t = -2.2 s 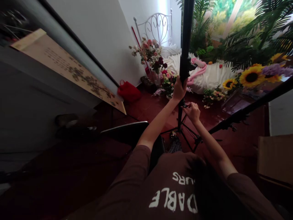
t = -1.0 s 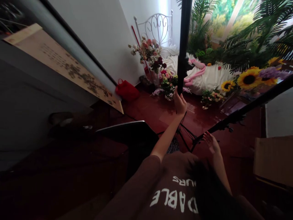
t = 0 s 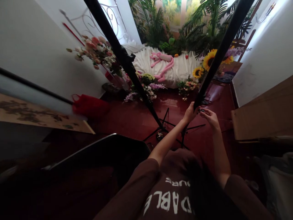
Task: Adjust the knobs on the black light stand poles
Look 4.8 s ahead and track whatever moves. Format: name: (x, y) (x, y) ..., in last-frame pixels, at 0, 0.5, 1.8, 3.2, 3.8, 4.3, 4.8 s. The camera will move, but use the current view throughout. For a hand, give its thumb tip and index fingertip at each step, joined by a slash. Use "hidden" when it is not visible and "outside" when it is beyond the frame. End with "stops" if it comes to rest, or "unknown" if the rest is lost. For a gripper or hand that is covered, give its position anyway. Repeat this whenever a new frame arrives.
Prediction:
left hand: (199, 107)/(197, 105) (199, 107)/(197, 105) (198, 107)/(197, 103) (198, 107)/(197, 104) (199, 107)/(197, 104) (196, 111)/(194, 107) (152, 116)/(154, 118)
right hand: (200, 113)/(201, 109) (202, 112)/(201, 112) (200, 85)/(201, 84) (203, 112)/(204, 106) (203, 105)/(202, 106) (204, 109)/(203, 110) (183, 126)/(184, 128)

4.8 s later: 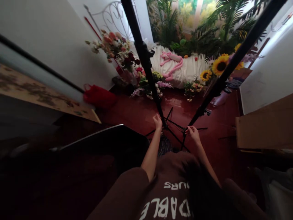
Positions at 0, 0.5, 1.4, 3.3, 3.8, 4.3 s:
black light stand with locking knobs: (152, 84) (151, 79) (153, 76) (148, 76) (152, 81) (151, 79)
left hand: (158, 112)/(160, 114) (153, 89)/(156, 91) (156, 91)/(157, 92) unknown
right hand: (188, 126)/(188, 128) (170, 117)/(172, 119) (160, 98)/(159, 101) (139, 72)/(145, 70) (149, 87)/(152, 85) (158, 101)/(160, 98)

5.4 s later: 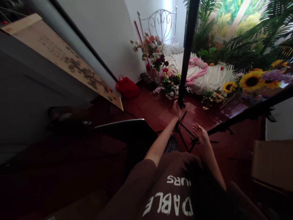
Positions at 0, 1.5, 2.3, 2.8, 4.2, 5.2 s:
black light stand with locking knobs: (245, 115) (261, 118) (260, 119) (257, 118) (251, 116) (244, 116)
left hand: (177, 102)/(179, 102) (231, 127)/(229, 123) (230, 126)/(229, 121) stops
right hand: (199, 126)/(197, 124) (241, 133)/(237, 133) (240, 118)/(253, 112) (237, 130)/(243, 126) (229, 136)/(228, 134) (193, 112)/(192, 114)

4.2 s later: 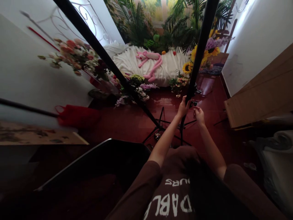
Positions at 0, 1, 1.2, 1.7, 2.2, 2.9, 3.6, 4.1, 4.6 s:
black light stand with locking knobs: (128, 87) (125, 82) (124, 81) (123, 79) (123, 79) (119, 72) (119, 78) (123, 80) (124, 80)
right hand: (194, 108)/(194, 107) (152, 104)/(153, 106) (141, 100)/(143, 107) (139, 100)/(141, 105) (135, 96)/(138, 92) (117, 84)/(121, 83) (130, 97)/(132, 92) (142, 98)/(142, 96) (143, 104)/(139, 100)

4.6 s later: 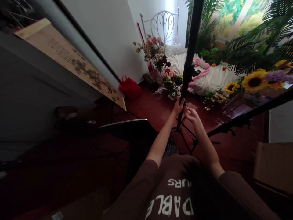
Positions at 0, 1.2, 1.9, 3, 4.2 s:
black light stand with locking knobs: (245, 118) (253, 113) (254, 114) (259, 116) (253, 115)
left hand: (184, 98)/(184, 97) (227, 127)/(227, 123) (232, 127)/(230, 123) stops
right hand: (185, 107)/(185, 104) (239, 135)/(236, 134) (233, 135)/(236, 131) (243, 118)/(241, 117) (239, 131)/(238, 129)

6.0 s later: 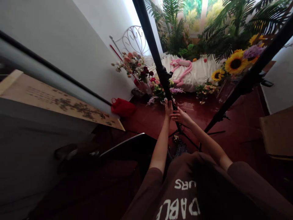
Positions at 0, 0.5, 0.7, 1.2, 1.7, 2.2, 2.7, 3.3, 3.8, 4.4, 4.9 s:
black light stand with locking knobs: (228, 105) (228, 105) (228, 105) (228, 105) (228, 105) (228, 105) (228, 105) (228, 105) (228, 105) (228, 105) (237, 95)

